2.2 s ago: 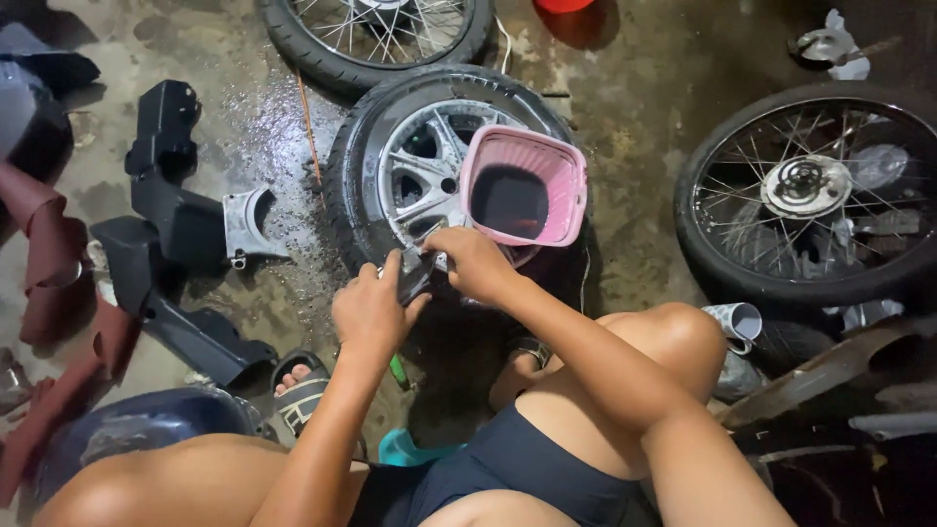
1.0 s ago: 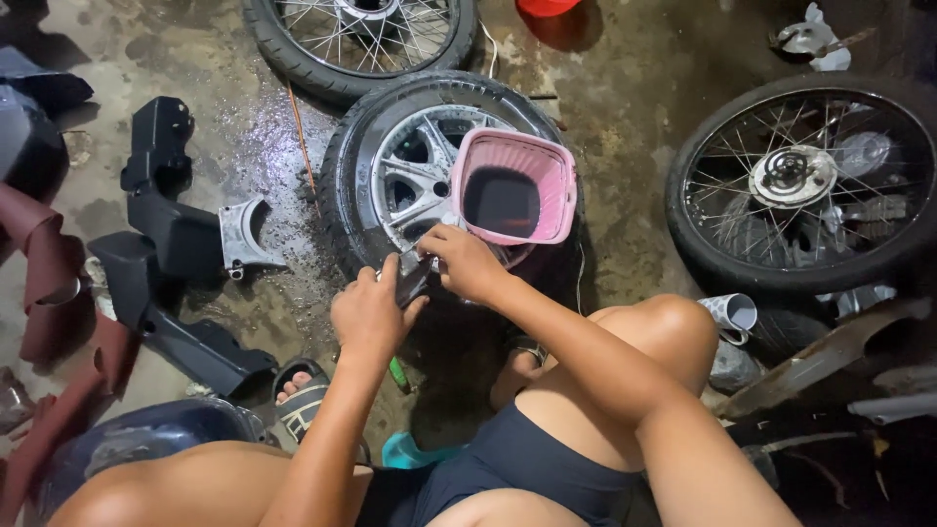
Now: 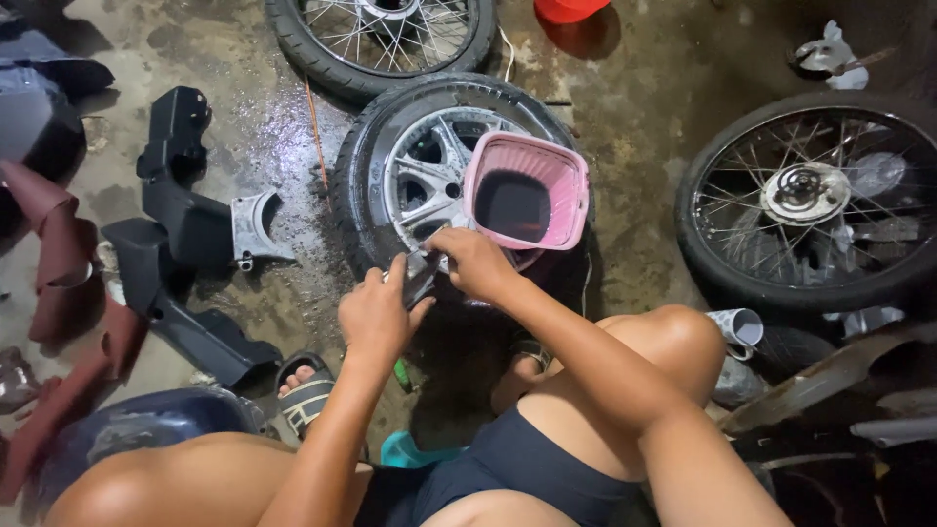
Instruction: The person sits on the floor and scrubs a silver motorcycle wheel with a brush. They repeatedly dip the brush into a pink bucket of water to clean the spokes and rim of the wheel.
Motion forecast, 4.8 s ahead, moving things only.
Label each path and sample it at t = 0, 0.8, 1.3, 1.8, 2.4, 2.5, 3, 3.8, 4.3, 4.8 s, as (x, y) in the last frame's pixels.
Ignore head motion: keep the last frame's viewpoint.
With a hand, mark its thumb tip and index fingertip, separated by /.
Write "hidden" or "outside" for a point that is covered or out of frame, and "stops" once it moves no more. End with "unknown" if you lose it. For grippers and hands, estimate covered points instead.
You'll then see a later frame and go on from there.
silver and black metal motorcycle part: (417, 275) (419, 276) (417, 272) (411, 271) (405, 281) (405, 273) (400, 271) (402, 262) (406, 262) (408, 268)
small folded reddish-brown sandpaper: hidden hidden (448, 241) (436, 236) (475, 206) (481, 202) (508, 181) (442, 219) (431, 222) (429, 224)
left hand: (428, 306)/(399, 261) (430, 305)/(397, 276) (432, 305)/(395, 282) (430, 305)/(392, 287) (425, 304)/(385, 287) (424, 304)/(384, 285) (417, 302)/(376, 284) (413, 296)/(378, 253) stops
right hand: (451, 257)/(430, 254) (440, 260)/(425, 249) (447, 243)/(424, 238) (445, 238)/(423, 232) (432, 268)/(412, 259) (441, 236)/(421, 230) (516, 195)/(500, 183) (439, 233)/(432, 214) (430, 234)/(422, 208) (430, 232)/(421, 210)

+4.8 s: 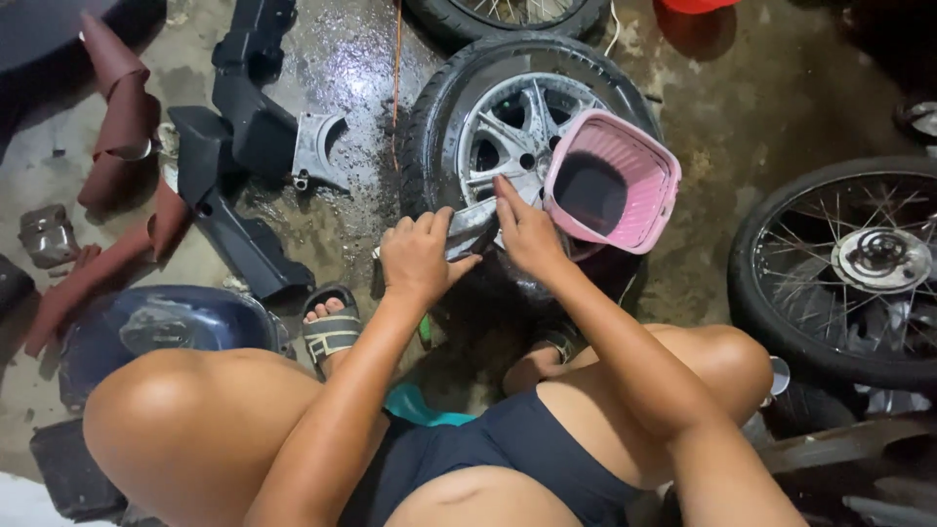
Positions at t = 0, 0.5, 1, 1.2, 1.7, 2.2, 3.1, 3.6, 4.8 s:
small folded reddish-brown sandpaper: (502, 190) (507, 190) (515, 180) (512, 181) (516, 189) (549, 160) (515, 183) (529, 164) (514, 179)
right hand: (502, 199)/(496, 174) (492, 201)/(500, 170) (508, 194)/(504, 191) (506, 198)/(510, 179) (509, 205)/(513, 183) (556, 167)/(537, 178) (517, 196)/(515, 177) (522, 176)/(519, 182) (514, 192)/(514, 173)

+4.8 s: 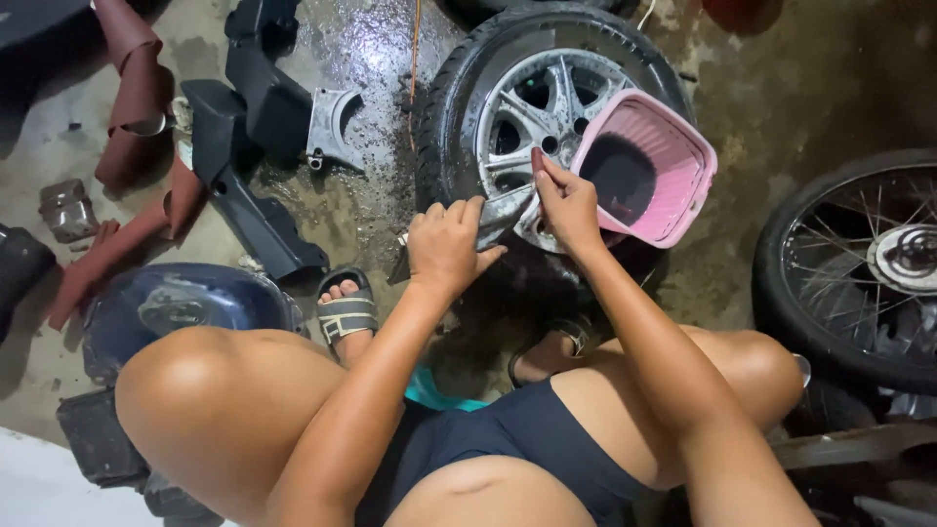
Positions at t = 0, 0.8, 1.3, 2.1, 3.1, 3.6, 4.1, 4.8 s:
small folded reddish-brown sandpaper: (537, 161) (538, 168) (536, 167) (614, 92) (538, 186) (532, 196) stops
left hand: (493, 255)/(477, 200) (491, 255)/(480, 202) (493, 254)/(479, 199) (500, 250)/(474, 197) (497, 241)/(473, 190) (495, 243)/(473, 190) (471, 265)/(476, 186) (478, 259)/(478, 186)
right hand: (537, 176)/(538, 155) (534, 182)/(540, 161) (531, 182)/(542, 160) (611, 89)/(616, 76) (538, 201)/(535, 184) (517, 230)/(520, 175) (522, 222)/(519, 173) (540, 223)/(519, 181)

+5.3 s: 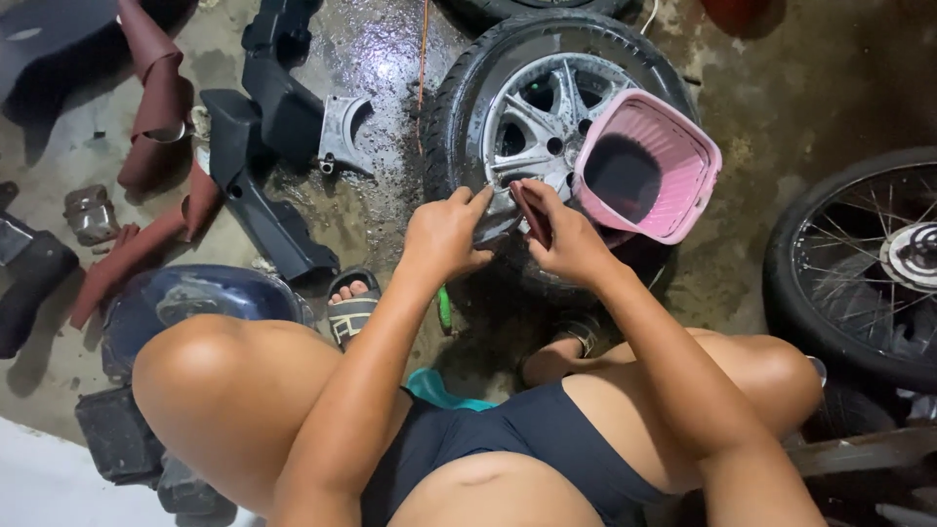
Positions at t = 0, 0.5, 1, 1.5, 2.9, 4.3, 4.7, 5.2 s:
small folded reddish-brown sandpaper: (531, 212) (519, 206) (530, 216) (522, 228) (512, 215) (499, 224) (513, 207) (494, 218)
left hand: (487, 260)/(488, 192) (486, 259)/(490, 190) (490, 260)/(490, 192) (488, 259)/(489, 192) (491, 256)/(489, 189) (500, 252)/(465, 170) stops
right hand: (528, 243)/(521, 180) (536, 233)/(510, 194) (532, 243)/(524, 180) (519, 250)/(500, 202) (525, 239)/(497, 198) (504, 247)/(484, 198) (526, 235)/(502, 191) (511, 249)/(478, 203)

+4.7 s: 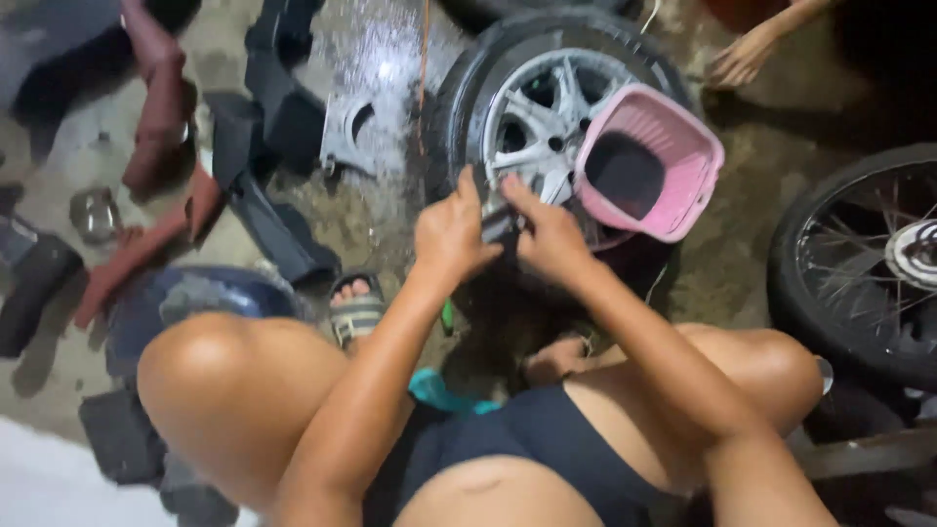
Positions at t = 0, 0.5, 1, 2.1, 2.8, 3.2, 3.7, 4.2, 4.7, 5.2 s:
silver and black metal motorcycle part: (495, 224) (488, 223) (491, 226) (501, 217) (503, 201) (497, 204) (500, 201) (505, 207) (533, 167) (637, 166)
small folded reddish-brown sandpaper: (514, 202) (495, 213) hidden (516, 200) (556, 175) (573, 171) (563, 174) (578, 165) (658, 138) (746, 134)
left hand: (494, 250)/(464, 171) (492, 244)/(464, 171) (495, 254)/(471, 177) (501, 249)/(477, 174) (499, 249)/(471, 171) (496, 249)/(472, 174) (496, 250)/(472, 185) (499, 254)/(480, 192) (523, 218)/(510, 168) (613, 219)/(609, 154)
right hand: (527, 230)/(503, 185) (512, 244)/(478, 197) (517, 243)/(484, 201) (529, 225)/(502, 181) (559, 193)/(545, 159) (573, 202)/(561, 160) (565, 189)/(559, 170) (577, 181)/(575, 153) (649, 157)/(662, 131) (730, 148)/(745, 118)

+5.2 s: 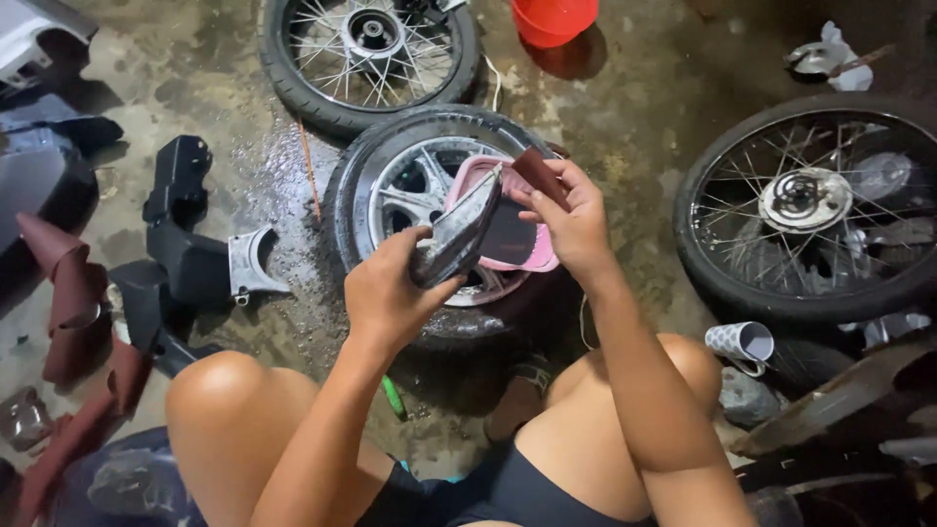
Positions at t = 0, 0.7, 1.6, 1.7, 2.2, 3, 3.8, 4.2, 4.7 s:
silver and black metal motorcycle part: (455, 233) (530, 245) (531, 246) (531, 248) (529, 249) stops
small folded reddish-brown sandpaper: (540, 177) (571, 212) hidden hidden hidden hidden hidden hidden hidden
left hand: (455, 281)/(427, 231) (530, 291)/(512, 239) (533, 287)/(515, 240) (530, 286)/(514, 240) (531, 286)/(514, 242) (523, 285)/(508, 240) (526, 284)/(509, 236) (530, 282)/(496, 204) (530, 283)/(469, 194)
right hand: (533, 191)/(534, 166) (591, 235)/(558, 210) (556, 260)/(525, 235) (582, 237)/(556, 214) (582, 238)/(553, 214) (567, 243)/(537, 216) (558, 256)/(523, 228) (580, 239)/(550, 210) (579, 238)/(548, 204)

